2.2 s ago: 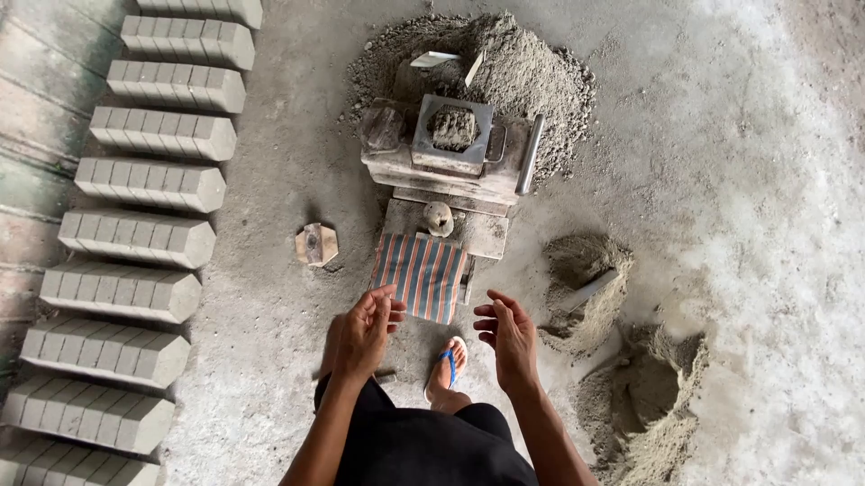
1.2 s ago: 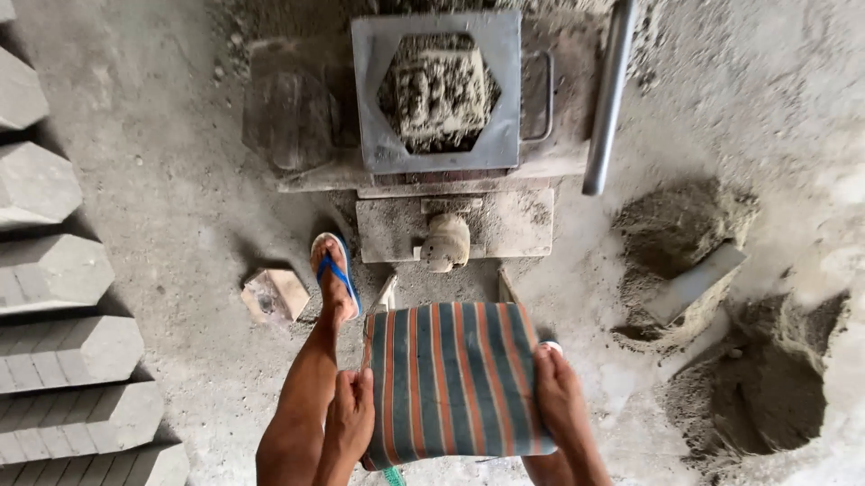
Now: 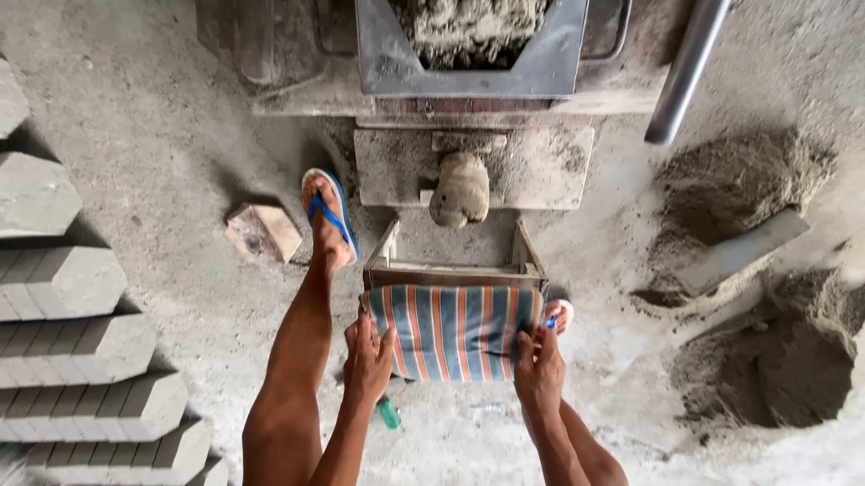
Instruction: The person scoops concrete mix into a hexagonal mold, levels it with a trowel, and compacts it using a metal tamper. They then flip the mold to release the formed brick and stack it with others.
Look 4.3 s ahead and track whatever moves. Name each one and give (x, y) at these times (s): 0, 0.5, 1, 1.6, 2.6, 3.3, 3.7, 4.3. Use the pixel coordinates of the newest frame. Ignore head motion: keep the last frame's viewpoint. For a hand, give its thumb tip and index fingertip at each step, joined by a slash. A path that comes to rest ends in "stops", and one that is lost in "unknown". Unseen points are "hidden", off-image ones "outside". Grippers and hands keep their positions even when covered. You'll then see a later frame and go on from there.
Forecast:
striped folding stool: (453, 331) (466, 313) (463, 313) (467, 283) stops
light wooden hexagonal press plate: (264, 234) (264, 234) (264, 234) (264, 234) (264, 234) (260, 237) (113, 219) (445, 3)
metal tamping rod: (689, 65) (689, 65) (689, 65) (689, 65) (689, 65) (689, 65) (689, 65) (696, 48)
left hand: (391, 324)/(362, 308) (402, 311)/(384, 297) (397, 312)/(379, 299) (433, 207)/(421, 152) (165, 183)/(152, 135) (274, 229)/(241, 230) (104, 216)/(61, 192) (524, 6)/outside
right hand: (525, 330)/(528, 328) (540, 302)/(563, 285) (537, 303)/(559, 285) (629, 168)/(617, 139) (285, 96)/(269, 88) (198, 257)/(201, 239) (54, 215)/(42, 181) (722, 23)/(745, 2)

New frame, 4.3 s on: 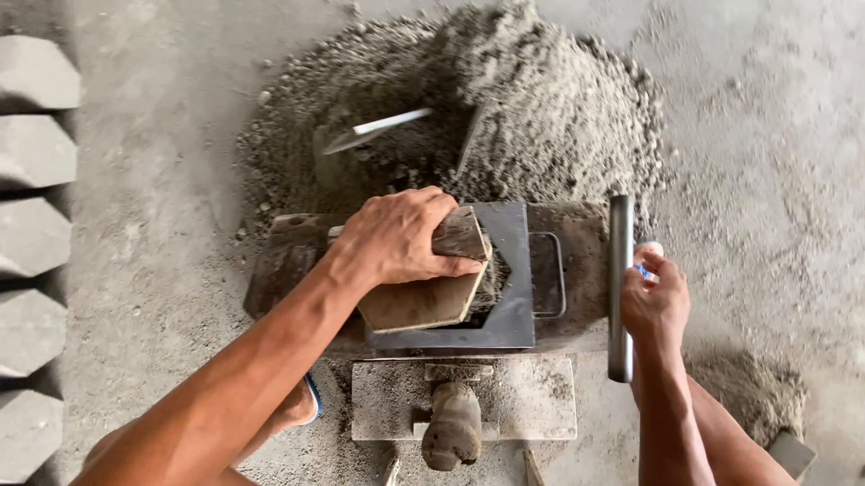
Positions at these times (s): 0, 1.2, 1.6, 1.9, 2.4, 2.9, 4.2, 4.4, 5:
light wooden hexagonal press plate: (422, 273) (450, 280) (442, 272) (440, 273) (442, 274) (446, 271) (449, 268) (448, 283) (452, 268)
metal tamping rod: (620, 288) (554, 287) (503, 288) (496, 335) (480, 344) (476, 378) (526, 356) (561, 341) (533, 300)
left hand: (474, 276)/(447, 226) (452, 312)/(431, 232) (404, 290)/(399, 246) (403, 288)/(399, 247) (402, 288)/(399, 245) (403, 289)/(400, 248) (414, 291)/(411, 246) (466, 304)/(452, 253) (475, 290)/(459, 241)
right hand: (628, 274)/(639, 261) (532, 312)/(540, 312) (480, 292)/(479, 303) (469, 299)/(467, 329) (460, 331)/(459, 343) (464, 349)/(457, 376) (516, 305)/(499, 342) (562, 301)/(560, 313) (561, 316)/(552, 287)

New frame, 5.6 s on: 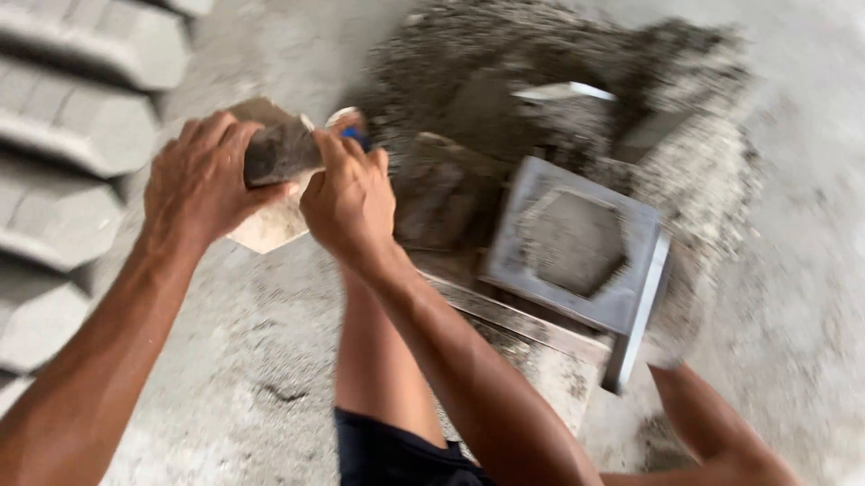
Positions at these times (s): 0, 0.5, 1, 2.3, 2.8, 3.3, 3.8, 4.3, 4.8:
light wooden hexagonal press plate: (268, 173) (261, 365) hidden hidden hidden hidden hidden hidden hidden
rectangular steel trowel blade: hidden hidden hidden outside (553, 275) (651, 272) outside (584, 478) outside
left hand: (299, 196)/(264, 144) (290, 373)/(264, 346) (481, 187)/(486, 163) outside (594, 178)/(597, 177) (594, 193)/(591, 193) outside outside outside
right hand: (334, 187)/(321, 143) (277, 343)/(267, 328) (601, 278)/(601, 245) outside (601, 290)/(610, 302) (643, 269)/(650, 288) outside outside outside

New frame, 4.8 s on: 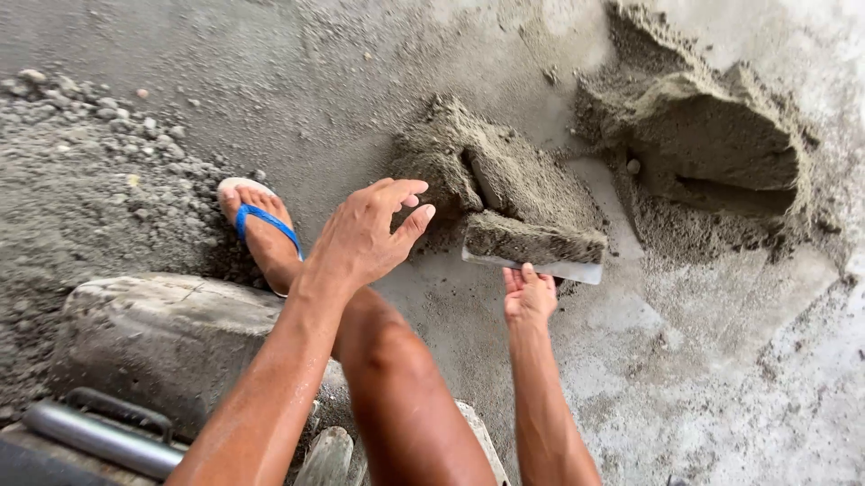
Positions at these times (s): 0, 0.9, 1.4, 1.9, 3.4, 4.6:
rectangular steel trowel blade: (532, 257) outside outside outside (29, 460) outside
left hand: (430, 202)/(424, 187) outside outside outside outside outside
right hand: (529, 264)/(538, 267) outside outside outside (26, 464)/(22, 431) outside

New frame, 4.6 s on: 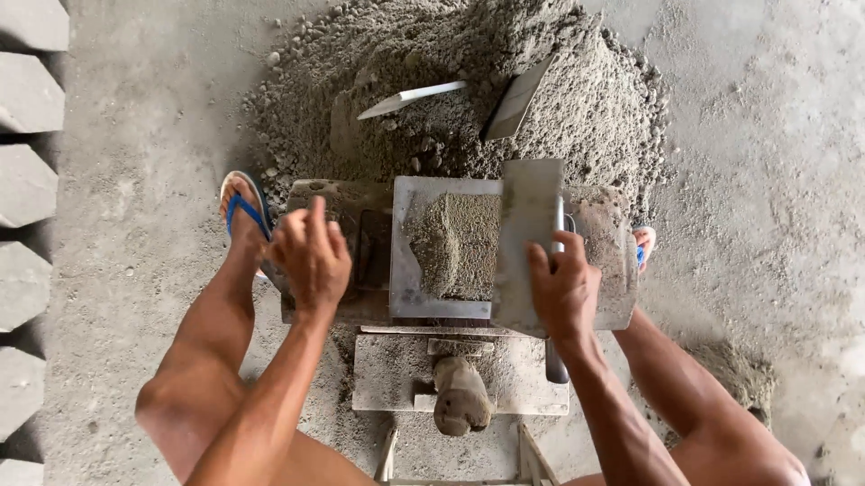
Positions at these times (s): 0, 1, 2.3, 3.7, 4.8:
rectangular steel trowel blade: (528, 243) (471, 250) (840, 445) hidden outside
dark hexagonal press plate: (277, 263) (277, 263) hidden (308, 247) (482, 243)
left hand: (338, 219)/(332, 201) (376, 207)/(371, 221) outside/(863, 414) (326, 226)/(295, 232) (512, 260)/(488, 232)
right hand: (507, 248)/(526, 239) (485, 246)/(500, 257) outside/(863, 453) (516, 270)/(511, 251) (589, 290)/(587, 279)

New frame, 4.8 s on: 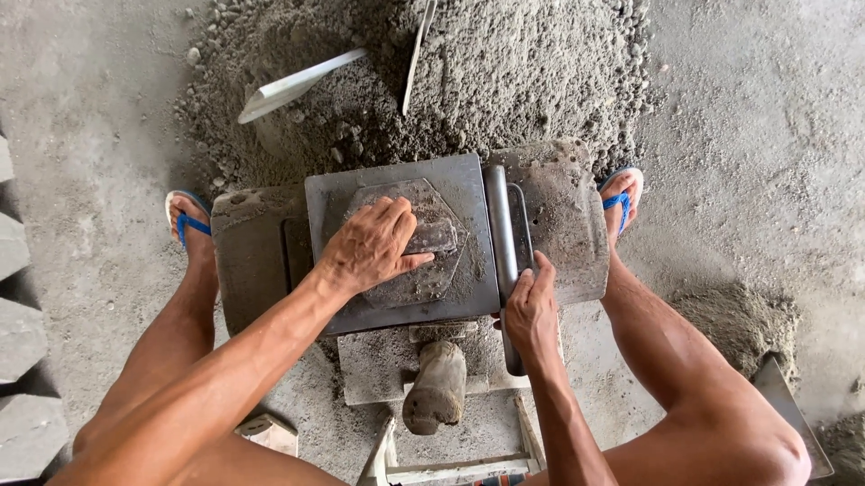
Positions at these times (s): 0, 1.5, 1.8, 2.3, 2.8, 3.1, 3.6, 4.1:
metal tamping rod: (506, 267) (419, 299) (423, 293) (396, 259) (397, 284) (411, 287) (437, 299) (426, 309)
left hand: (430, 258)/(403, 229) (390, 322)/(341, 220) (396, 319)/(338, 223) (392, 323)/(333, 225) (392, 320)/(331, 225) (391, 320)/(333, 224) (395, 315)/(338, 221) (395, 314)/(338, 220)
right hand: (535, 270)/(537, 256) (396, 258)/(403, 290) (398, 262)/(401, 297) (373, 252)/(378, 271) (373, 272)/(392, 292) (390, 265)/(400, 298) (419, 273)/(419, 306) (406, 275)/(413, 308)

